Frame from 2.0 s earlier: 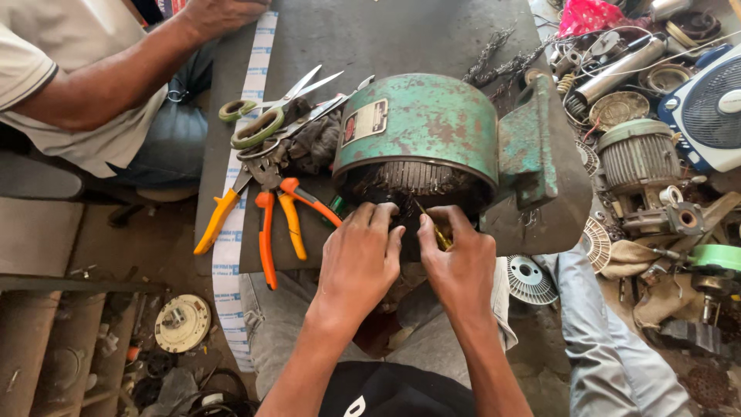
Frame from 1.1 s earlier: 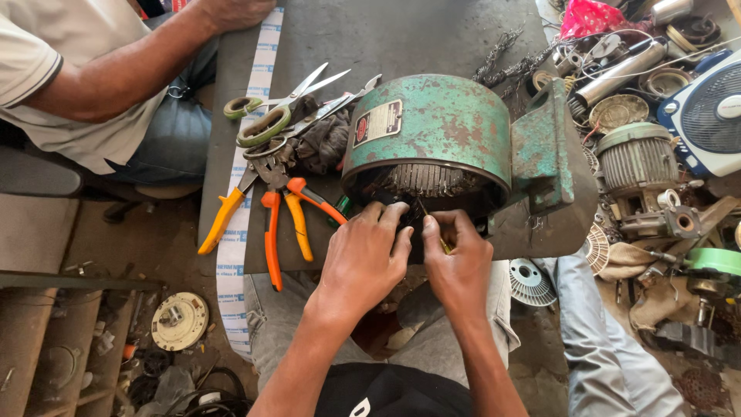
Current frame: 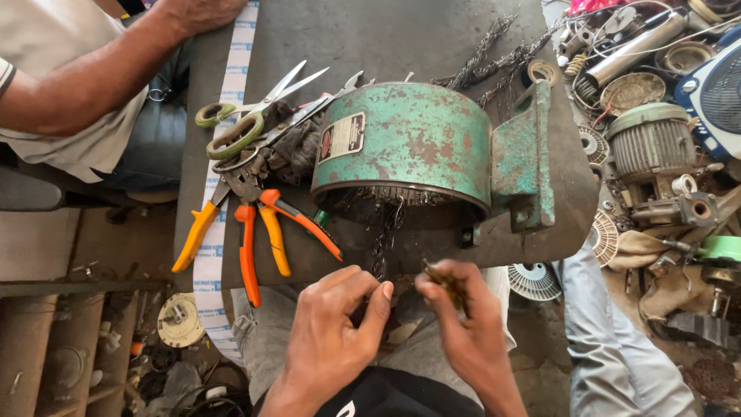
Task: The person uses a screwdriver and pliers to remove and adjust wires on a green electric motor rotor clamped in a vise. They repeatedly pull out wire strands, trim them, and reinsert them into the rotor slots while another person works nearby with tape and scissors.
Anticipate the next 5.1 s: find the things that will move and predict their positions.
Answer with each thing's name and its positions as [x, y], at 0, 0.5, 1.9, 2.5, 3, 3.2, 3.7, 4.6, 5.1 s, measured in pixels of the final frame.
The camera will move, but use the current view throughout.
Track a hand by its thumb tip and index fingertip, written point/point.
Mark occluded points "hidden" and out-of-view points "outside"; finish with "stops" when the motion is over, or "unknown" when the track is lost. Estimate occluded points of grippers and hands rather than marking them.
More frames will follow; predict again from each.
green motor housing: [408, 146] [408, 146] [432, 153] [440, 151] [439, 153] [441, 156] [442, 156] [442, 157] [455, 155]
small yellow screwdriver: [447, 284] [411, 265] [454, 239] [449, 299] [440, 291] [451, 280] hidden hidden hidden
thin wire strand: [396, 220] [392, 259] hidden [394, 283] hidden hidden hidden hidden hidden
left hand: [388, 285]/[372, 299] [388, 277]/[375, 291] [481, 204]/[459, 133] [478, 194]/[462, 126] [466, 189]/[459, 128] [464, 190]/[458, 130] [459, 193]/[455, 132] [462, 185]/[462, 129] [463, 168]/[470, 125]
right hand: [426, 286]/[431, 271] [411, 260]/[391, 240] [423, 224]/[418, 225] [422, 269]/[414, 274] [412, 265]/[406, 242] [436, 254]/[432, 232] [425, 219]/[422, 213] [413, 211]/[428, 207] [405, 195]/[404, 186]

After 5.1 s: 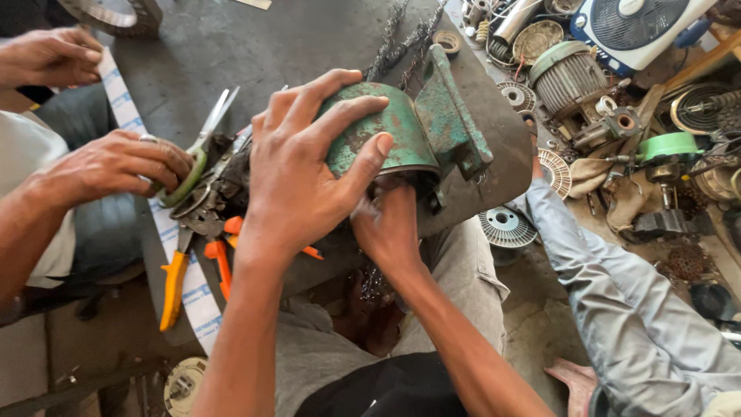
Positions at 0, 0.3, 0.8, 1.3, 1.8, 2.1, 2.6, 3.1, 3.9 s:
green motor housing: [382, 137] [381, 131] [359, 155] stops
small yellow screwdriver: hidden [382, 203] [334, 240] [292, 273] [254, 303] outside [350, 313] [350, 236] [354, 241]
orange-handled pliers: [225, 241] [225, 241] [225, 241] [225, 241] [225, 241] [236, 322] [435, 300] [402, 240] [390, 235]
left hand: [387, 144]/[381, 106] [386, 148]/[379, 107] [333, 208]/[316, 177] [303, 349]/[275, 323] [255, 318]/[248, 336] [263, 389]/[248, 395] [357, 293]/[346, 273] [346, 225]/[344, 214] [345, 225]/[342, 228]
right hand: [355, 188]/[353, 180] [360, 187]/[361, 180] [378, 226]/[379, 218] [255, 342]/[244, 292] [266, 282]/[264, 246] [285, 351]/[283, 303] [434, 350]/[426, 297] [420, 279]/[390, 245] [404, 265]/[392, 247]

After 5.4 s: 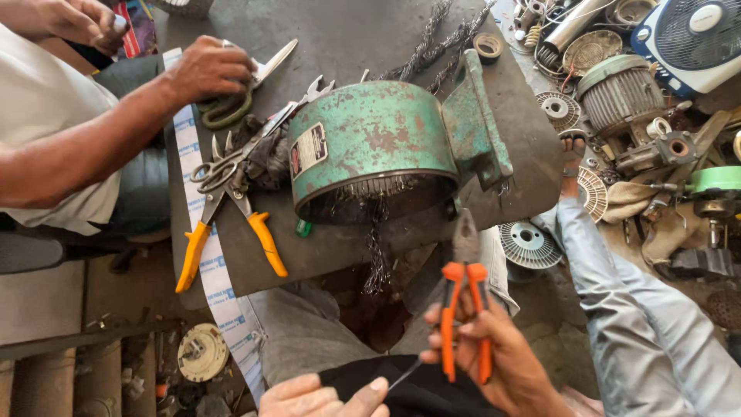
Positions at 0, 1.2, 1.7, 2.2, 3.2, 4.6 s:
small yellow screwdriver: [399, 379] [311, 402] [320, 398] [489, 364] [491, 221] [453, 334]
orange-handled pliers: [465, 278] [468, 309] [497, 302] [569, 210] [519, 110] [535, 121]
thin wire strand: hidden [398, 294] [425, 291] [446, 235] [481, 142] hidden
left hand: [380, 393]/[373, 373] [345, 341]/[340, 330] [355, 342]/[353, 341] [488, 321]/[479, 321] [501, 216]/[498, 228] [459, 343]/[456, 321]
right hand: [466, 327]/[447, 275] [475, 352]/[453, 307] [493, 355]/[478, 299] [570, 253]/[543, 215] [539, 132]/[527, 122] [534, 146]/[558, 122]

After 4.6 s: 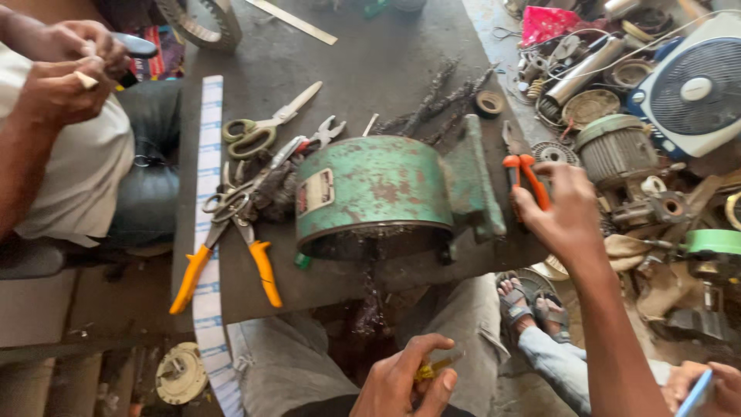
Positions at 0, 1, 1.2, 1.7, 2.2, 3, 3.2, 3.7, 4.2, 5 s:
small yellow screwdriver: [431, 368] [393, 276] [390, 276] [394, 275] [409, 303] [471, 351] [510, 359] [541, 248] [487, 256] [395, 268]
thin wire strand: hidden hidden hidden hidden [374, 277] [387, 353] [379, 351] [493, 225] hidden hidden
left hand: [436, 378]/[435, 355] [366, 264]/[348, 244] [365, 265]/[352, 251] [363, 260]/[361, 264] [350, 342]/[337, 358] [325, 377]/[313, 371] [277, 329]/[269, 330] [334, 349]/[325, 346] [345, 299]/[333, 277] [366, 289]/[358, 249]
right hand: [518, 188]/[541, 168] [383, 274]/[388, 260] [378, 271]/[383, 257] [382, 267]/[387, 257] [389, 298]/[397, 287] [485, 356]/[467, 330] [532, 369]/[509, 340] [526, 232]/[531, 231] [471, 277]/[472, 256] [386, 267]/[389, 250]

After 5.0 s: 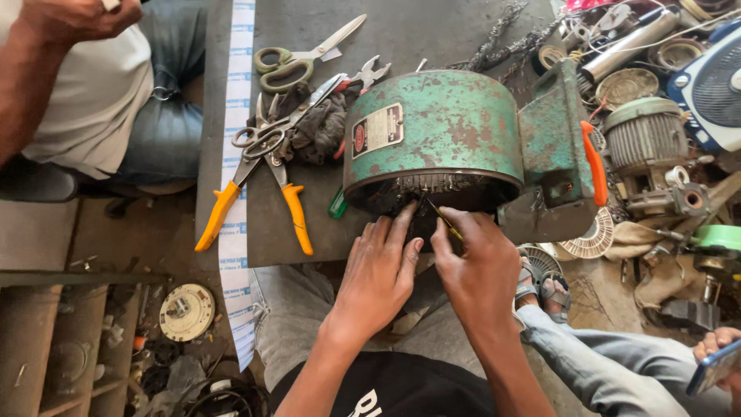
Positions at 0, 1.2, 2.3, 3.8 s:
small yellow screwdriver: [449, 226] [457, 230] [506, 293] hidden
left hand: [416, 244]/[410, 203] [422, 244]/[416, 203] [406, 244]/[402, 248] [296, 118]/[309, 128]
right hand: [440, 223]/[444, 207] [444, 222]/[445, 206] [475, 297]/[477, 279] [490, 413]/[500, 394]

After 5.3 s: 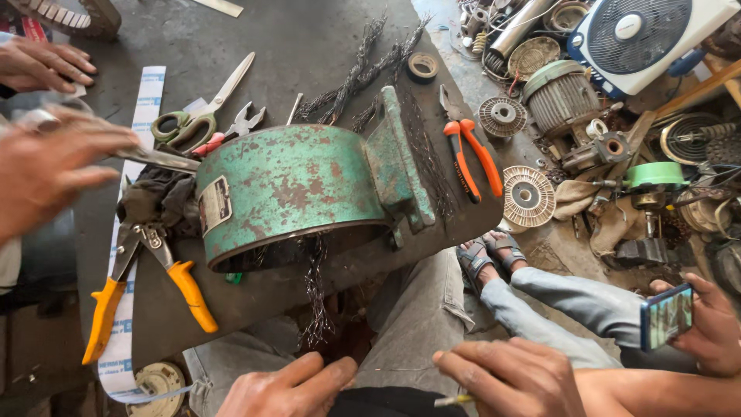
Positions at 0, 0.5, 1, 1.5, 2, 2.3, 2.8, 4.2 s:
small yellow screwdriver: [456, 400] [485, 381] [560, 295] [466, 210] [405, 305] [352, 261] [358, 267] hidden
thin wire strand: [396, 359] [409, 360] [426, 258] [440, 173] hidden hidden hidden hidden
left hand: [324, 390]/[348, 363] [323, 396]/[336, 372] [266, 337]/[270, 324] [299, 346]/[295, 338] [316, 287]/[305, 262] [323, 291]/[313, 255] [320, 289]/[309, 256] [315, 309]/[321, 327]
right hand: [469, 384]/[446, 354] [510, 371]/[475, 344] [530, 268]/[533, 260] [449, 206]/[464, 195] [396, 300]/[395, 277] [347, 262]/[343, 241] [342, 256]/[344, 243] [332, 288]/[315, 275]

